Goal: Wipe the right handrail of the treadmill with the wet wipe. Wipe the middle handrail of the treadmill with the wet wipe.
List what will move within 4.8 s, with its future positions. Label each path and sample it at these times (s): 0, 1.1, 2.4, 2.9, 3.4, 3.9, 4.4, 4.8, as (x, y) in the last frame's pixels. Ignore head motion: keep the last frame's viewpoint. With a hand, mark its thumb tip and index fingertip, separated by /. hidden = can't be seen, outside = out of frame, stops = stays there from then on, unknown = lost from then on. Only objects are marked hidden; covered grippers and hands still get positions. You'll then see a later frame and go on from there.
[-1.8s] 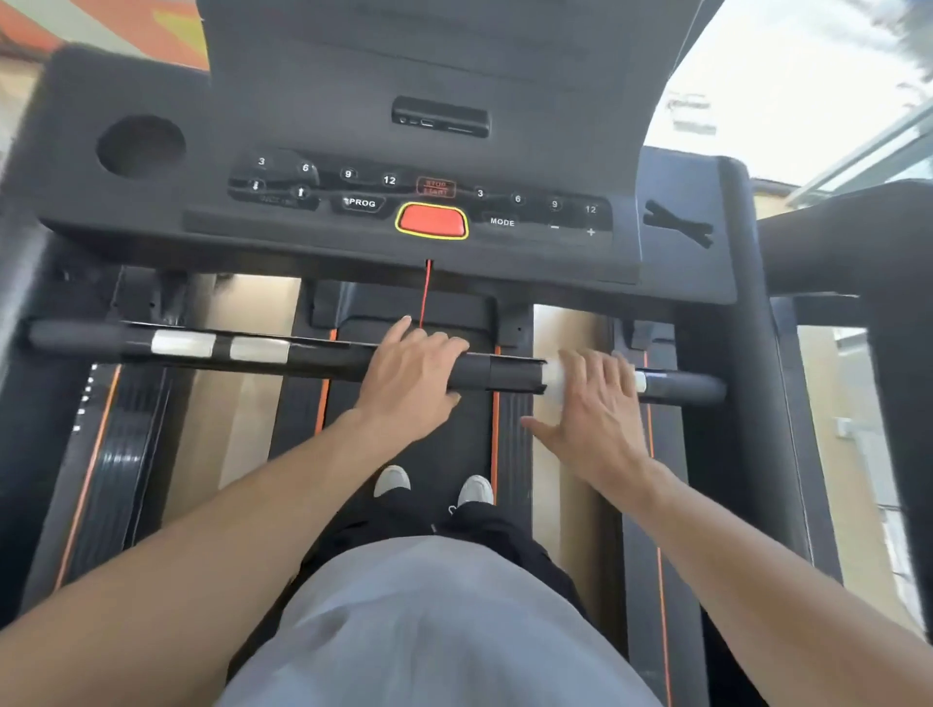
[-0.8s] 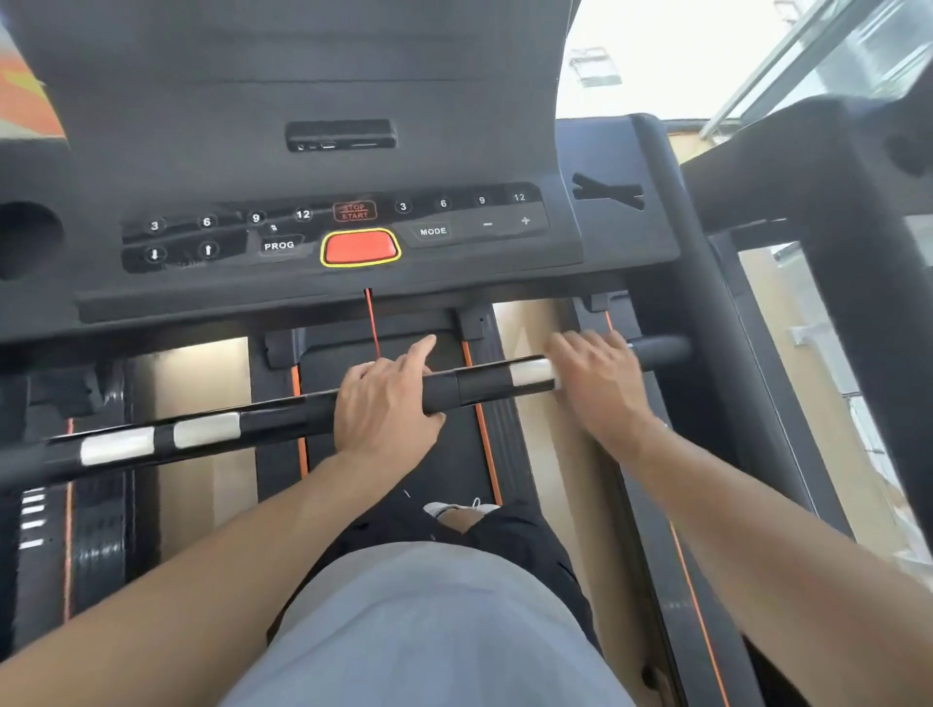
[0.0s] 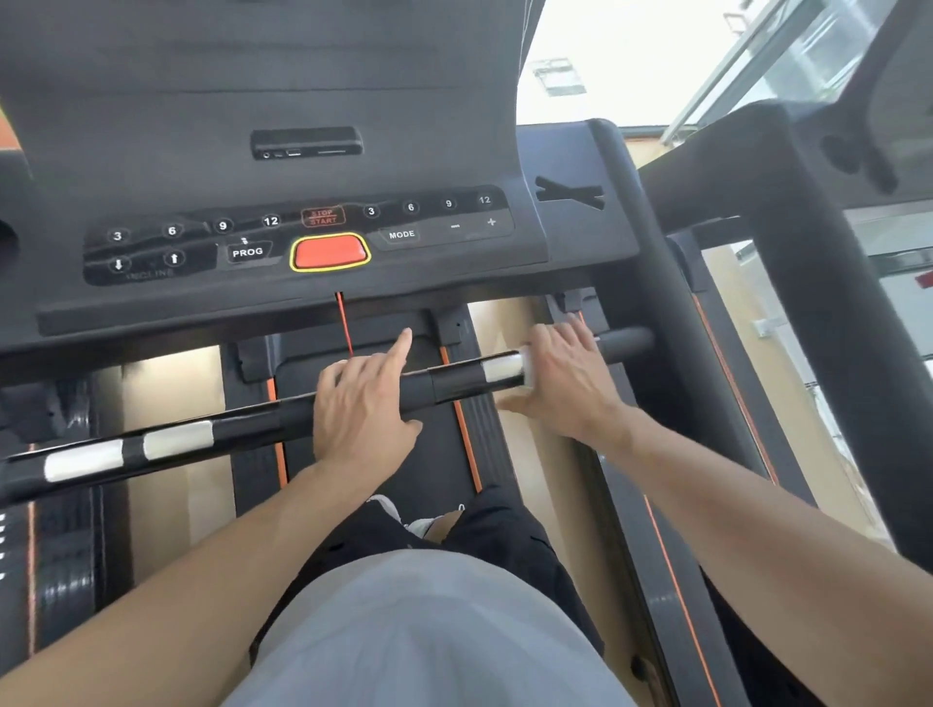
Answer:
white wet wipe: (526, 369) (651, 463) (747, 530) (690, 331) (650, 215) (598, 215) (581, 151) (573, 192)
left hand: (420, 421)/(397, 326) (670, 469)/(642, 443) (695, 530)/(690, 531) (662, 427)/(661, 427) (626, 316)/(617, 310) (564, 320)/(551, 330) (564, 324)/(573, 265) (560, 320)/(535, 244)
right hand: (501, 406)/(531, 356) (663, 457)/(633, 487) (727, 540)/(786, 504) (686, 352)/(684, 324) (653, 212)/(655, 219) (576, 262)/(563, 233) (556, 179)/(556, 140) (562, 248)/(545, 213)

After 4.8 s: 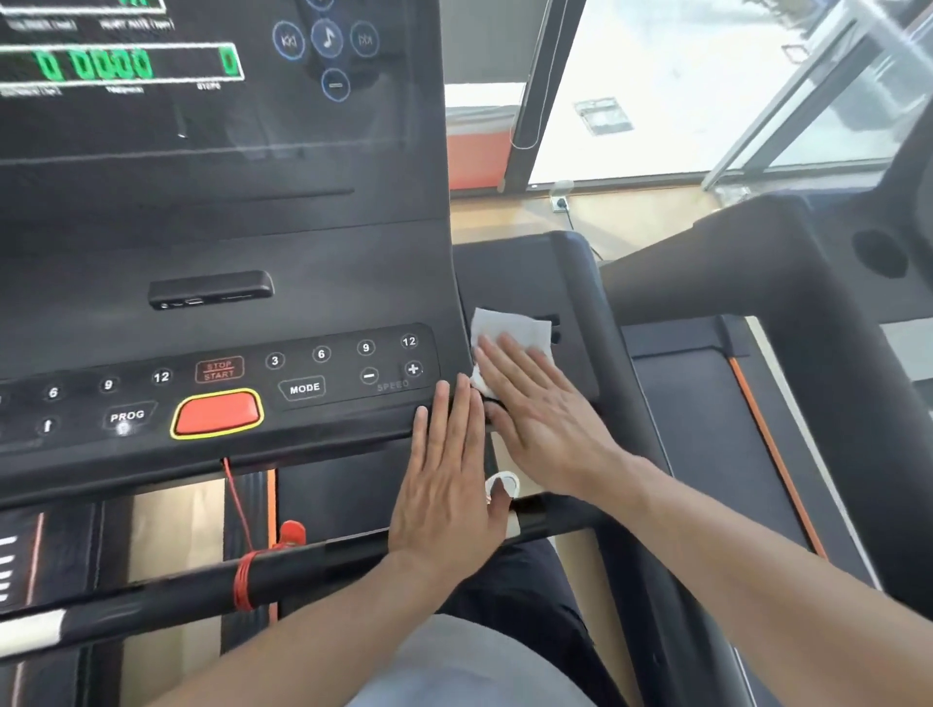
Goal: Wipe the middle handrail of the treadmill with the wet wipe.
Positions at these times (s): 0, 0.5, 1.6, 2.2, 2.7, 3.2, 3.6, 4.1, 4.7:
white wet wipe: (510, 334) (541, 250) (513, 375) (487, 280) (484, 256) (598, 328) (591, 358) (528, 387) (666, 545)
left hand: (496, 479)/(462, 394) (495, 477)/(465, 394) (495, 481)/(457, 394) (498, 479)/(473, 395) (499, 478)/(473, 395) (495, 476)/(473, 393) (494, 479)/(475, 394) (491, 487)/(463, 398) (556, 539)/(575, 479)
right hand: (492, 402)/(481, 352) (510, 280)/(518, 244) (504, 424)/(486, 384) (469, 305)/(452, 285) (479, 286)/(468, 247) (597, 352)/(601, 312) (585, 409)/(580, 353) (540, 420)/(518, 390) (655, 566)/(689, 514)

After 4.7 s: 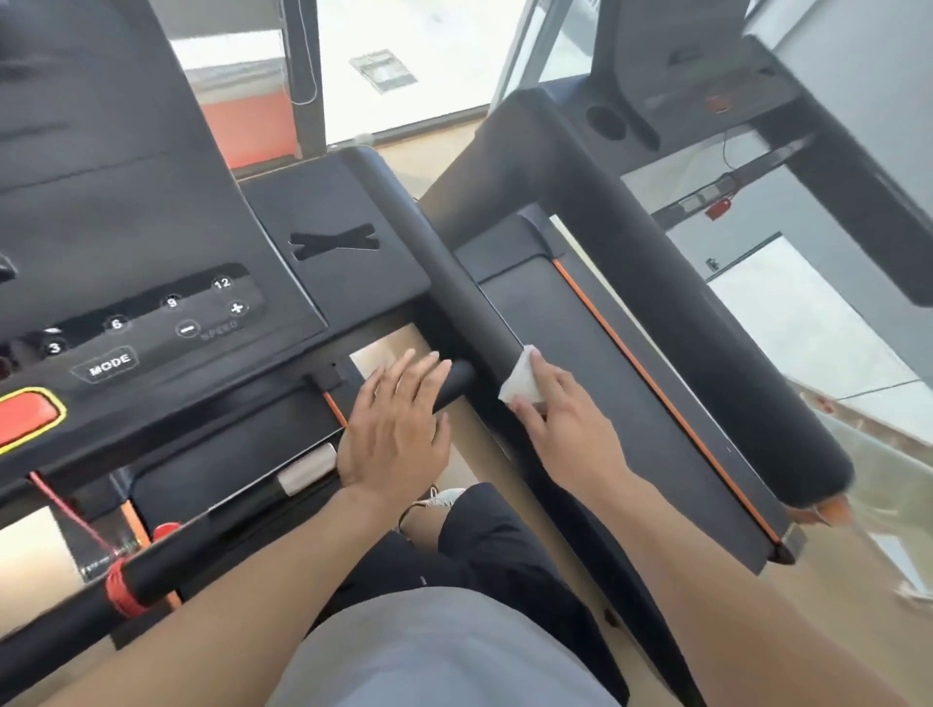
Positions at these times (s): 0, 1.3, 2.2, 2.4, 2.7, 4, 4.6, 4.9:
white wet wipe: (520, 379) (609, 491) (630, 551) (575, 484) (502, 395) (747, 678) (616, 517) (558, 445)
left hand: (438, 415)/(436, 358) (571, 580)/(557, 503) (588, 613)/(560, 536) (529, 565)/(498, 492) (455, 536)/(422, 473) outside/(693, 686) (589, 600)/(586, 522) (548, 560)/(533, 483)
right hand: (517, 397)/(529, 350) (586, 514)/(611, 449) (631, 583)/(624, 521) (550, 518)/(514, 468) (519, 462)/(490, 421) (758, 695)/(743, 624) (601, 544)/(631, 477) (548, 475)/(574, 408)

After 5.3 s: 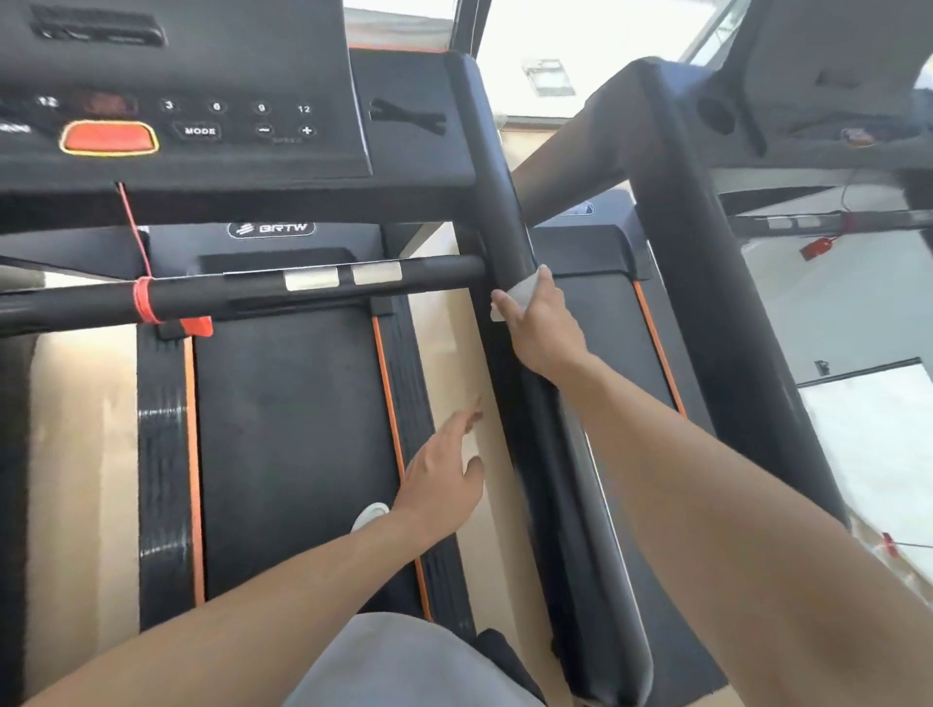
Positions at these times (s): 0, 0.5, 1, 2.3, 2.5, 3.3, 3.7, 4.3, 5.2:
white wet wipe: (518, 296) (592, 520) (627, 684) (479, 345) (502, 397) (627, 673) (612, 601) (544, 371) (578, 545)
left hand: (470, 459)/(477, 395) (531, 595)/(543, 516) outside/(579, 675) (398, 551)/(408, 513) (435, 559)/(447, 521) outside/(593, 675) (584, 582)/(547, 534) (534, 486)/(504, 448) (574, 644)/(553, 594)
right hand: (502, 288)/(541, 272) (598, 519)/(569, 493) outside/(634, 650) (484, 393)/(480, 364) (523, 537)/(520, 510) (619, 689)/(640, 613) (605, 611)/(614, 559) (519, 405)/(564, 353) (558, 607)/(563, 538)

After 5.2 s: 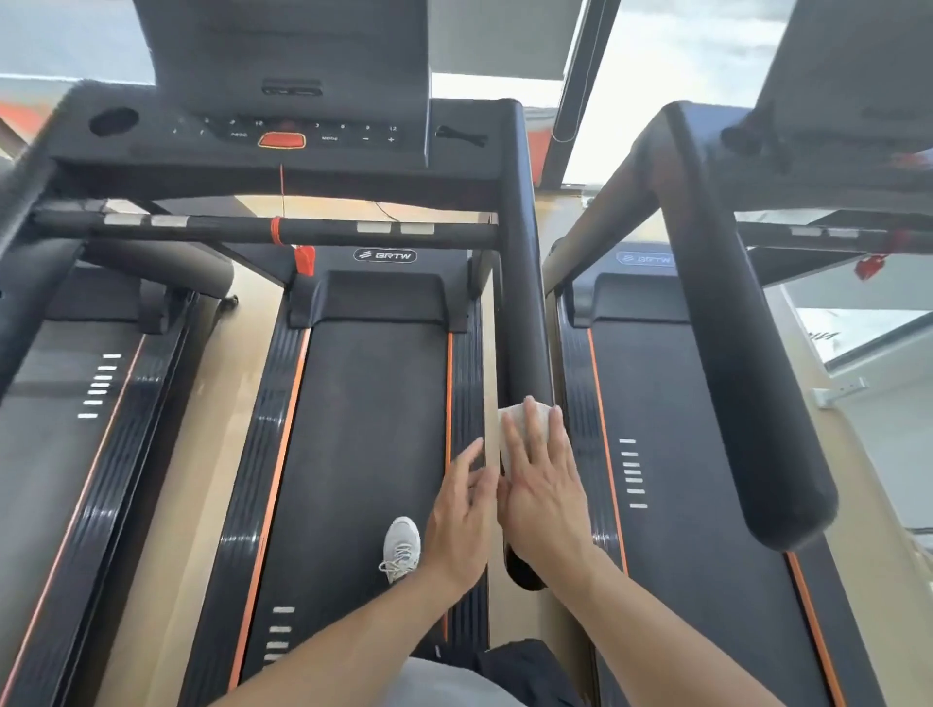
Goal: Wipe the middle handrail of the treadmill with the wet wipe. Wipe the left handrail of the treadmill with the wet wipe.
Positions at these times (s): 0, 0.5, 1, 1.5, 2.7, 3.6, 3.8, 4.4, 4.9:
white wet wipe: (525, 423) (514, 255) (455, 225) (276, 209) (463, 322) outside outside outside (887, 634)
left hand: (491, 464)/(489, 439) (433, 320)/(440, 302) (343, 239)/(340, 216) (269, 261)/(240, 218) (456, 306)/(457, 322) outside outside outside (760, 607)/(760, 597)
right hand: (500, 469)/(514, 414) (504, 289)/(511, 243) (450, 213)/(459, 225) (284, 209)/(288, 230) (494, 312)/(467, 326) outside outside outside (878, 622)/(874, 627)

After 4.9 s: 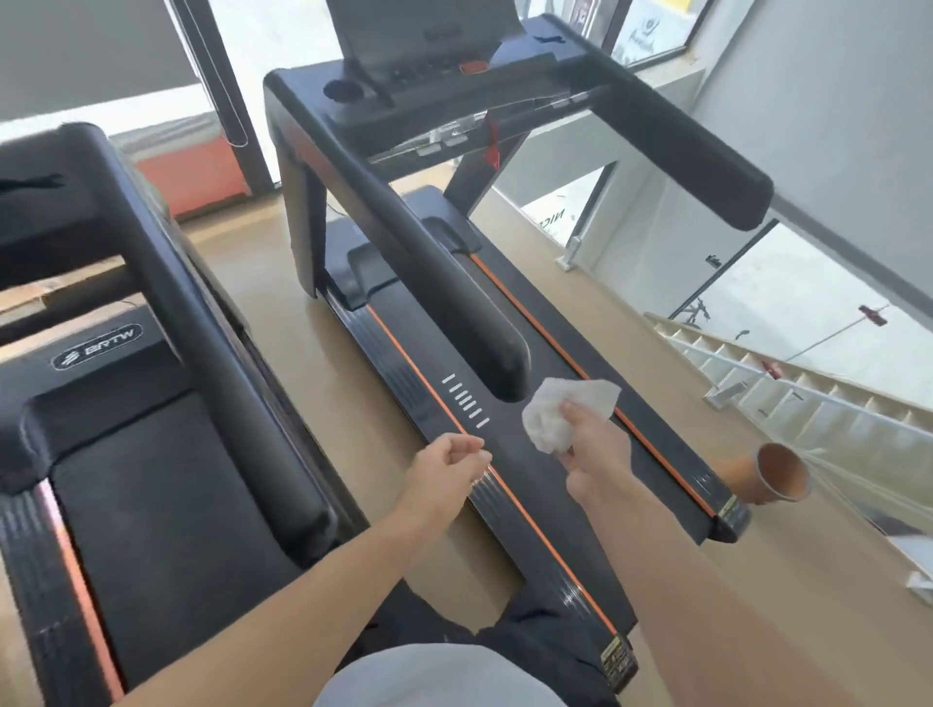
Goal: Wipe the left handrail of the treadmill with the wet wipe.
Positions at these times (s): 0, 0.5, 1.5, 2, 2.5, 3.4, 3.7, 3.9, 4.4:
white wet wipe: (566, 411) (480, 313) (387, 229) (463, 302) (493, 333) (449, 286) (445, 311) (443, 327) (508, 335)
left hand: (485, 453)/(485, 446) (459, 340)/(475, 335) (439, 304)/(435, 308) (454, 340)/(455, 340) (501, 385)/(498, 375) (493, 368)/(483, 368) (477, 370)/(454, 372) (494, 374)/(471, 382) (532, 369)/(513, 377)
right hand: (557, 408)/(560, 412) (486, 329)/(459, 335) (395, 228)/(393, 245) (469, 290)/(458, 311) (484, 322)/(468, 334) (445, 277)/(434, 297) (496, 362)/(498, 352) (441, 321)/(422, 320) (513, 327)/(493, 356)

